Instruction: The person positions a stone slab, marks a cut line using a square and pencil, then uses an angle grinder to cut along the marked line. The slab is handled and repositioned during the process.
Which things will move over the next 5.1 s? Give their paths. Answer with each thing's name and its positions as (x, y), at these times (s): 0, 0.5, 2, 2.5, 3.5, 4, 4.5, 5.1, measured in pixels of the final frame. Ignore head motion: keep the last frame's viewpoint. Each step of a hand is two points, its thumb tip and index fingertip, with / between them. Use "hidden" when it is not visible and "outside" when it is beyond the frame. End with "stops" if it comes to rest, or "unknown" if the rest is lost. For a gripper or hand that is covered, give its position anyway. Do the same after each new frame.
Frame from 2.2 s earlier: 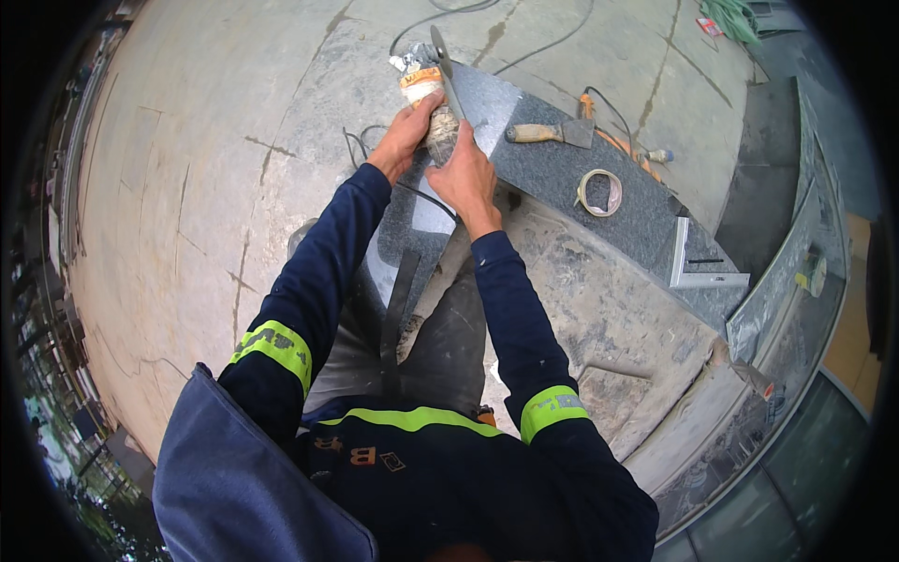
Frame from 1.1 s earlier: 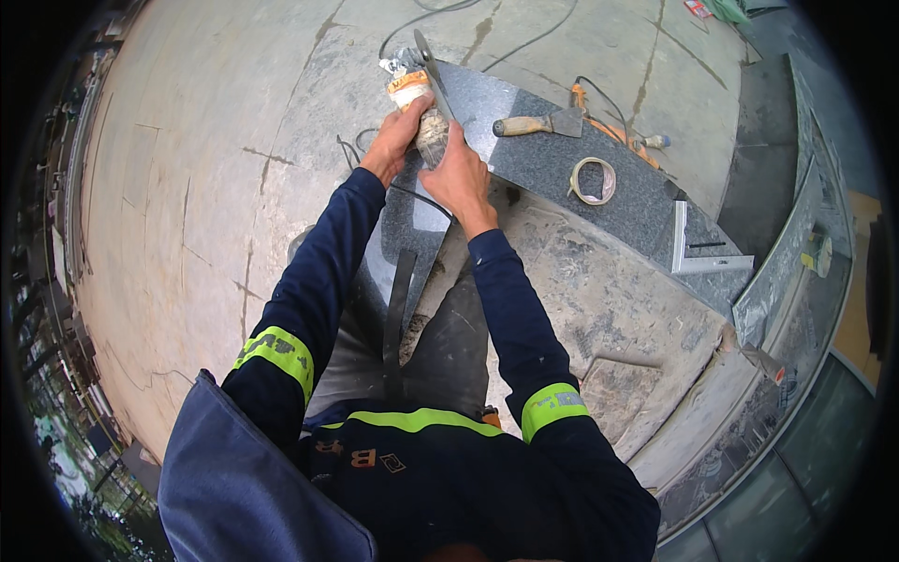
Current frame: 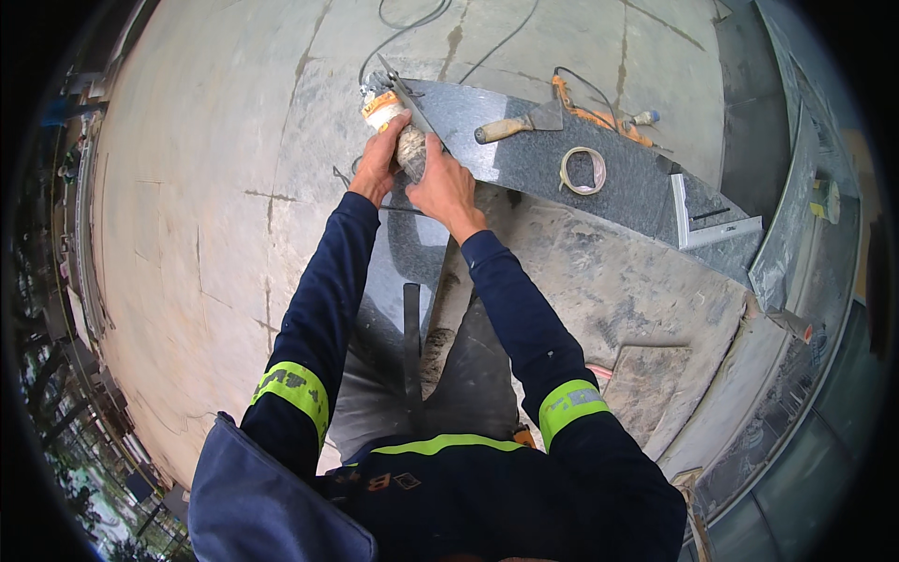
orange and white angle grinder: (392, 121) (387, 125) (397, 124) stops
right hand: (415, 185)/(434, 136) (413, 188)/(427, 133) (421, 189)/(438, 140) (422, 194)/(440, 146) stops

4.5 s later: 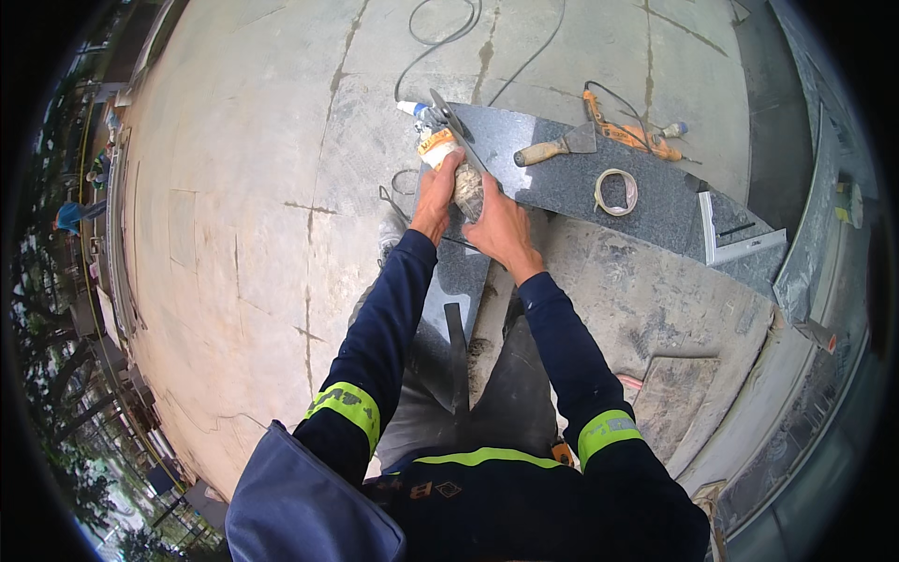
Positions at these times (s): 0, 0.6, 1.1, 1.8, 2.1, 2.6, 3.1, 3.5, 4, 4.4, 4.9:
orange and white angle grinder: (448, 157) (445, 153) (442, 150) (410, 157) (435, 152) (439, 148) (440, 149) (440, 148) (514, 164) (560, 185) (564, 186)
smaller gray granite slab: (455, 280) (455, 280) (455, 280) (455, 280) (455, 280) (455, 280) (455, 280) (455, 280) (452, 264) (445, 255) (445, 253)
left hand: (459, 151)/(462, 158) (455, 146)/(461, 153) (450, 142)/(457, 147) (421, 152)/(425, 153) (446, 145)/(451, 150) (449, 138)/(456, 147) (444, 137)/(453, 145) (445, 137)/(451, 146) (468, 218)/(410, 188) (507, 233)/(446, 175) (512, 195)/(441, 147)
right hand: (473, 223)/(489, 176) (471, 218)/(487, 170) (468, 215)/(484, 170) (446, 224)/(453, 164) (458, 221)/(474, 166) (464, 213)/(479, 164) (470, 212)/(481, 167) (469, 213)/(482, 165) (508, 233)/(537, 187) (537, 254)/(574, 214) (537, 256)/(570, 218)

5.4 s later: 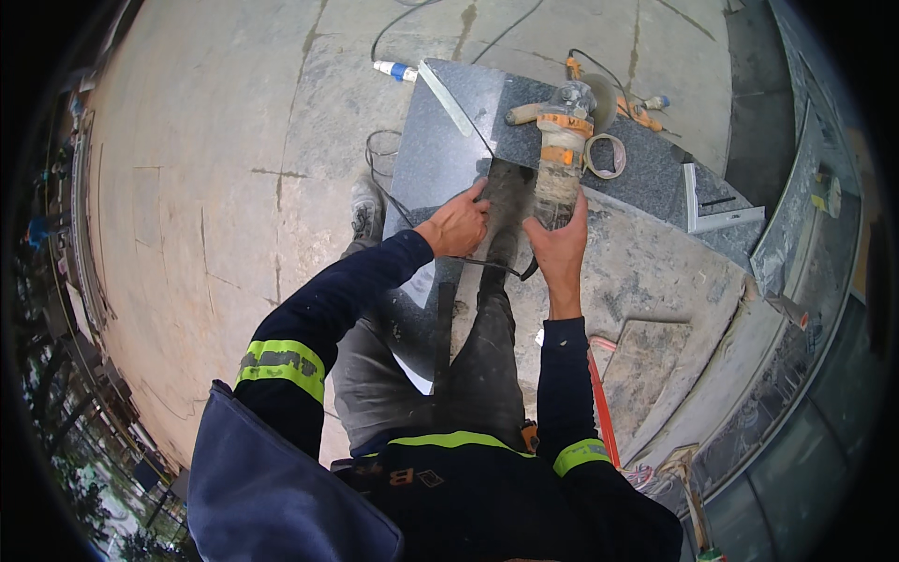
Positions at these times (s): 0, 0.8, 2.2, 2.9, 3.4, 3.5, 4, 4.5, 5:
orange and white angle grinder: (562, 152) (550, 161) (423, 126) (428, 132) (429, 132) (427, 132) (430, 137) (428, 131) (427, 130)
smaller gray granite slab: (430, 208) (429, 224) (446, 260) stops
left hand: (479, 246)/(471, 233) (481, 262)/(471, 260) (438, 125)/(439, 125) (443, 126)/(444, 126) (436, 125)/(445, 131) (435, 125)/(445, 131) (439, 129)/(446, 132) (432, 124)/(444, 127) (429, 121)/(443, 122)
right hand: (532, 218)/(564, 183) (524, 228)/(559, 191) (452, 196)/(467, 144) (451, 197)/(468, 146) stops

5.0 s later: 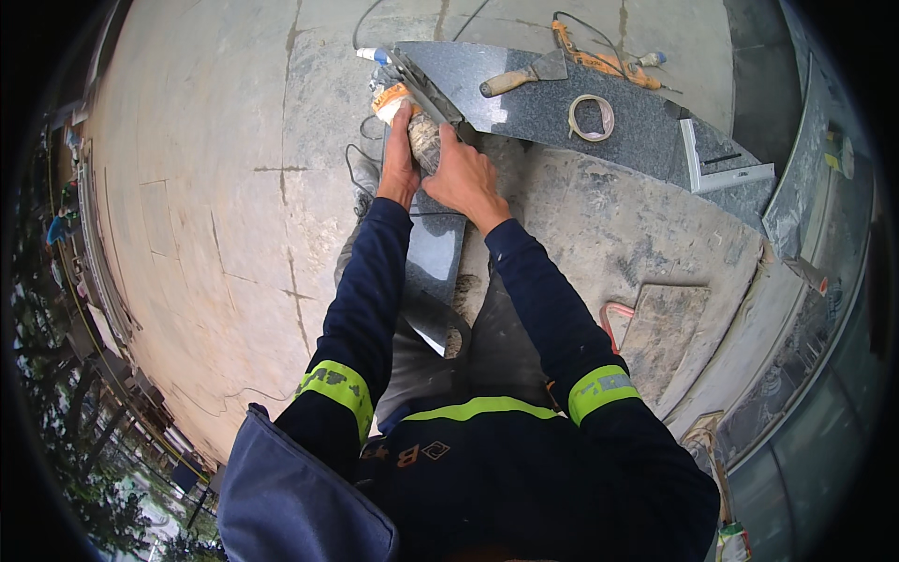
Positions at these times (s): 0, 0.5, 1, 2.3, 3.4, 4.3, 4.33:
orange and white angle grinder: (402, 112) (404, 115) (407, 117) (411, 120) (412, 121) (413, 129) (413, 129)
left hand: (403, 103)/(419, 102) (408, 105)/(422, 104) (415, 112)/(425, 111) (419, 117)/(433, 123) (418, 111)/(430, 118) (419, 115)/(431, 124) (421, 117)/(433, 125)

